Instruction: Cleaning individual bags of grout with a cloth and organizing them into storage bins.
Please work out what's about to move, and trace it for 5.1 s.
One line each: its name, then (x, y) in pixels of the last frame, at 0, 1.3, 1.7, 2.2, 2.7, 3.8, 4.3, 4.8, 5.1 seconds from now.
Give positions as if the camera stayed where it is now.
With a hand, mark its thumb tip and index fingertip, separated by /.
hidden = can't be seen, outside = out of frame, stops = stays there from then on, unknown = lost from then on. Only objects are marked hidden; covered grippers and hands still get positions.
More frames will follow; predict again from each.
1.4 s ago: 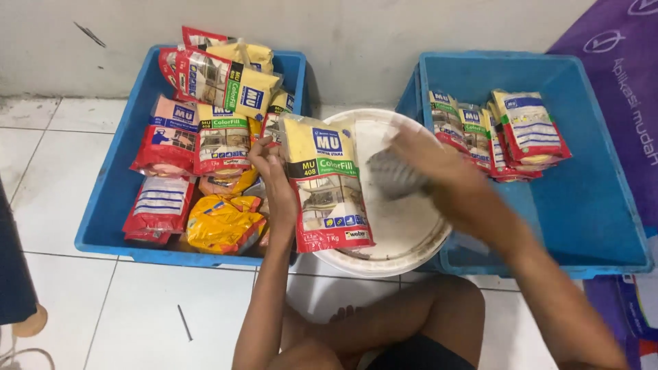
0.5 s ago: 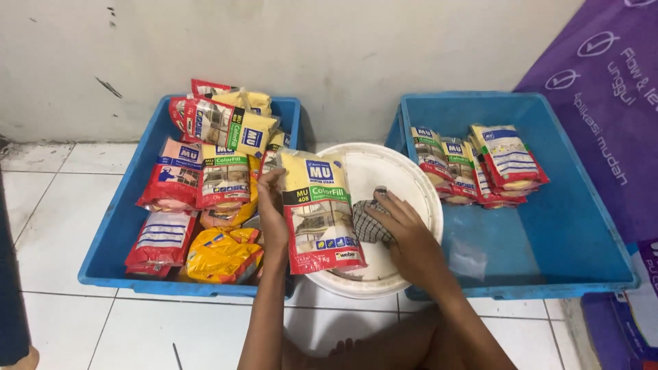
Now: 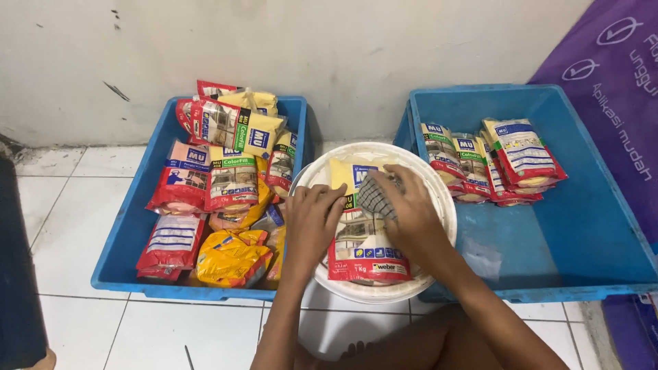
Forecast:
grey checked cloth: (376, 195) (340, 198) (341, 184) (342, 182) (331, 182) (330, 184) (373, 171) (370, 171) (375, 170)
left hand: (344, 199)/(346, 190) (367, 248)/(352, 212) stops
right hand: (393, 214)/(376, 169) (346, 191)/(331, 182) (339, 190)/(332, 168) (334, 194)/(334, 179) (327, 188)/(321, 179) (330, 186)/(319, 170) (368, 180)/(373, 166) (370, 183)/(371, 160) (377, 181)/(376, 159)

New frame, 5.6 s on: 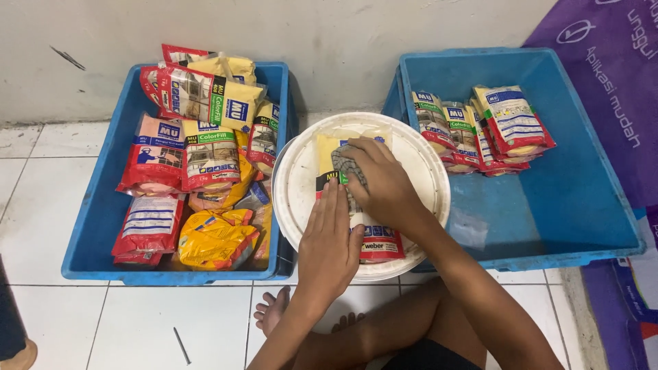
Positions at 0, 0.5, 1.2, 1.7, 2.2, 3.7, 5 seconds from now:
grey checked cloth: (349, 166) (329, 149) (338, 151) (343, 151) (377, 171) (372, 137) (380, 175)
left hand: (362, 224)/(344, 188) (360, 225)/(344, 189) (360, 224)/(344, 188) (360, 224)/(344, 188) (342, 210)/(331, 180) (331, 191)/(339, 174) (317, 184)/(310, 165)
right hand: (348, 175)/(342, 155) (329, 155)/(318, 141) (334, 157)/(338, 151) (344, 154)/(339, 143) (382, 183)/(374, 158) (366, 146)/(373, 127) (375, 186)/(382, 164)

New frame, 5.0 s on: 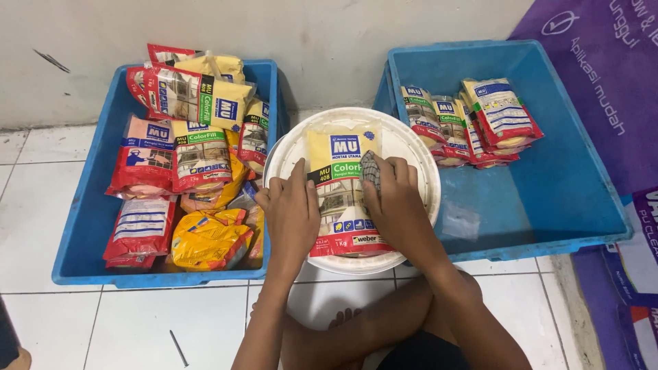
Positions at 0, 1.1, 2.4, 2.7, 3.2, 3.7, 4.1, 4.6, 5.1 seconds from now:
grey checked cloth: (372, 171) (317, 151) (320, 181) (314, 163) (311, 139) (317, 170) (311, 164) (320, 208) (320, 240)
left hand: (309, 181)/(302, 162) (303, 189)/(287, 153) (304, 188)/(285, 150) (305, 188)/(287, 146) (305, 188)/(289, 148) (305, 188)/(290, 152) (303, 187)/(285, 150) (303, 185)/(285, 148) (303, 184)/(289, 151)
right hand: (367, 181)/(374, 159) (320, 162)/(311, 148) (321, 184)/(315, 173) (316, 166)/(310, 154) (312, 144)/(310, 130) (321, 171)/(317, 159) (314, 167)/(313, 155) (324, 219)/(324, 207) (331, 260)/(321, 245)

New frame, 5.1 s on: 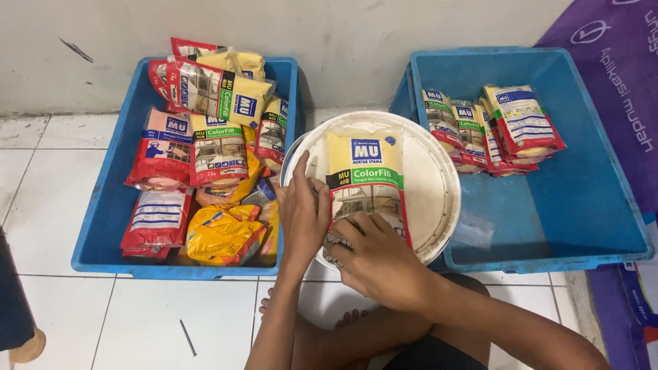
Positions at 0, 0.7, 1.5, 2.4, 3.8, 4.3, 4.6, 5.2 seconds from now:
yellow and red MU ColorFill grout bag: (367, 195) (368, 197) (368, 197) (323, 194) stops
grey checked cloth: (336, 245) (333, 151) (405, 211) (384, 218) (393, 184) (390, 239) (482, 140) (394, 226)
left hand: (322, 188)/(310, 155) (323, 191)/(308, 154) (329, 190)/(311, 152) (283, 189)/(266, 167) stops
right hand: (345, 265)/(337, 250) (333, 159)/(333, 144) (405, 210)/(401, 190) (376, 224)/(376, 199) (416, 196)/(403, 173) (415, 221)/(400, 195) (436, 182)/(419, 158) (416, 196)/(403, 172)

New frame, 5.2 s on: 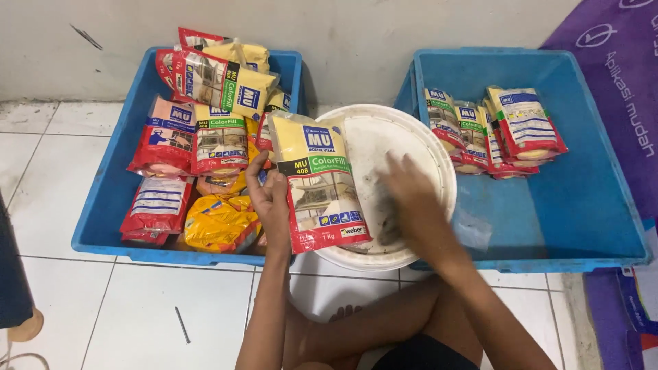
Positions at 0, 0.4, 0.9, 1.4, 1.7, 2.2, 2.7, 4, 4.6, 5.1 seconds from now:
yellow and red MU ColorFill grout bag: (320, 183) (323, 177) (342, 176) (343, 173) (323, 172) (320, 172) (320, 172) (326, 172) (316, 171) (314, 179)
grey checked cloth: (387, 214) (384, 208) (396, 199) (395, 198) (400, 191) (401, 172) (391, 178) (419, 172) (381, 187) (469, 147)
left hand: (278, 175)/(264, 155) (292, 168)/(279, 137) (310, 167)/(293, 137) (313, 166)/(300, 133) (296, 155)/(280, 125) (291, 157)/(280, 133) (288, 159)/(278, 136) (294, 160)/(280, 131) (281, 154)/(262, 126) (281, 160)/(263, 131)
right hand: (410, 184)/(398, 160) (383, 226)/(381, 179) (396, 204)/(397, 176) (392, 213)/(386, 184) (400, 204)/(394, 182) (406, 185)/(394, 163) (398, 191)/(382, 170) (416, 167)/(414, 153) (396, 209)/(362, 178) (424, 169)/(408, 131)

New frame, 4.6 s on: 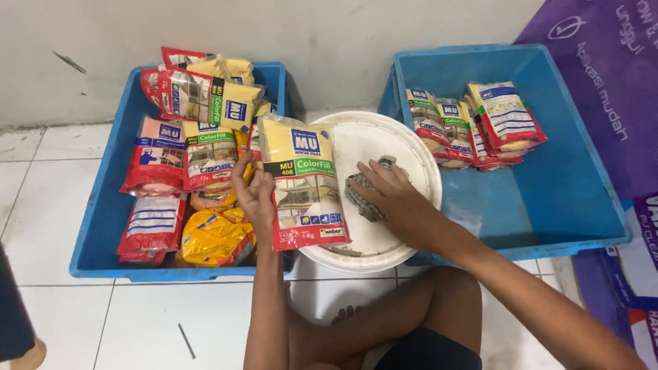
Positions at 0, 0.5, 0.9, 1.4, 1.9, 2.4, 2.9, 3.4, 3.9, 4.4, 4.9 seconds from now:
yellow and red MU ColorFill grout bag: (303, 184) (302, 191) (300, 191) (298, 188) (300, 187) (316, 185) (349, 189) stops
grey checked cloth: (368, 191) (442, 151) (352, 193) (361, 139) (372, 167) (367, 197) (349, 171) (316, 144) (318, 142) (318, 152) (326, 145)
left hand: (268, 171)/(247, 146) (268, 177)/(249, 151) (264, 179)/(244, 152) (266, 179)/(240, 150) (267, 178)/(246, 152) (292, 181)/(280, 155) (334, 194)/(323, 164) (341, 204)/(326, 175) stops
right hand: (385, 211)/(350, 184) (403, 173)/(385, 139) (354, 201)/(335, 180) (383, 150)/(354, 121) (373, 189)/(344, 177) (375, 205)/(363, 175) (345, 192)/(340, 152) (318, 152)/(311, 138) (311, 151)/(311, 138) (317, 151)/(303, 141) (309, 158)/(313, 130)

